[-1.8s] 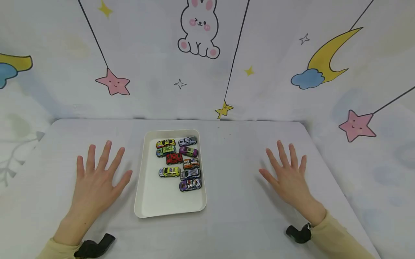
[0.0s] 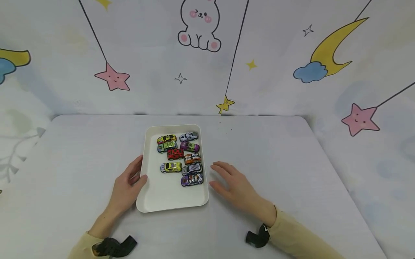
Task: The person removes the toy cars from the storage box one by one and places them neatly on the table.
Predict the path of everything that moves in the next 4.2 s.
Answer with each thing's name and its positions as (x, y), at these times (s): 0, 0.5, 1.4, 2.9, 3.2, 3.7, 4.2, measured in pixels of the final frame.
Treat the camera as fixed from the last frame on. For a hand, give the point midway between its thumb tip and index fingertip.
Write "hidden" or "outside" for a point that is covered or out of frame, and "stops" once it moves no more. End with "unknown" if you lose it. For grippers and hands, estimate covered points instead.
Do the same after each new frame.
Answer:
purple and white toy car: (192, 180) (192, 180) (192, 180) (193, 178) (193, 173) (201, 159) (215, 149)
right hand: (211, 176) (198, 180) (196, 181) (195, 180) (198, 175) (208, 160) (220, 149)

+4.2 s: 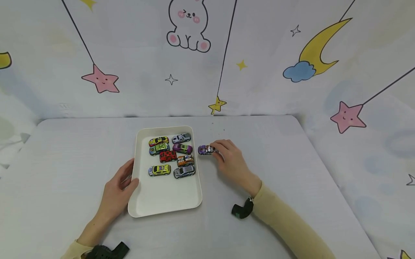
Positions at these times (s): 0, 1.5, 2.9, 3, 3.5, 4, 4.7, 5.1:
purple and white toy car: (207, 150) (217, 144) stops
right hand: (213, 149) (222, 143) (224, 142) (222, 143) (203, 158) (192, 169) (188, 172) (188, 173)

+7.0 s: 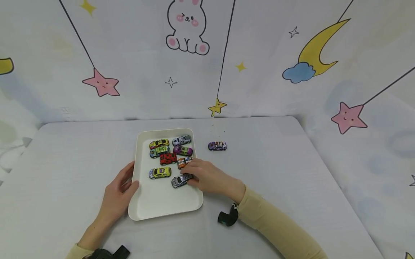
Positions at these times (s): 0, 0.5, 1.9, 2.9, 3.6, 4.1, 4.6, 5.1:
silver-gray toy car: (182, 180) (181, 180) (184, 165) (195, 160) (211, 155) (213, 153) stops
right hand: (185, 179) (185, 180) (189, 165) (201, 158) (218, 153) stops

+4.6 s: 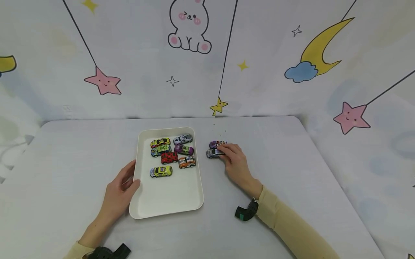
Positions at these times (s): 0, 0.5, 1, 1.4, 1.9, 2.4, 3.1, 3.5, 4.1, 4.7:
right hand: (220, 151) (220, 153) (222, 153) (223, 152) (224, 151) (225, 151) (225, 150) (224, 150) (214, 155) (194, 168)

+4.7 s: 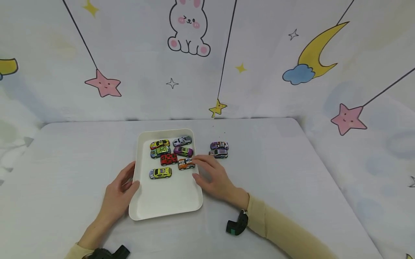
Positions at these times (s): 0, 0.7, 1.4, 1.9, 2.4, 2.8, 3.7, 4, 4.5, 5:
right hand: (193, 169) (183, 169) (185, 166) (186, 165) (187, 166) (184, 168) (182, 170) (183, 171) (182, 170) (185, 168)

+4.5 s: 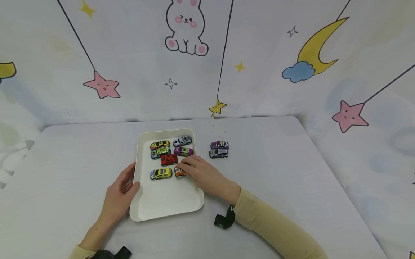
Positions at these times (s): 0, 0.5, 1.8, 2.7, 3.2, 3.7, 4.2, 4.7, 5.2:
orange and white toy car: (183, 170) (183, 168) (216, 162) (218, 161) stops
right hand: (182, 170) (185, 168) (217, 163) (219, 162) (220, 161) (221, 160) stops

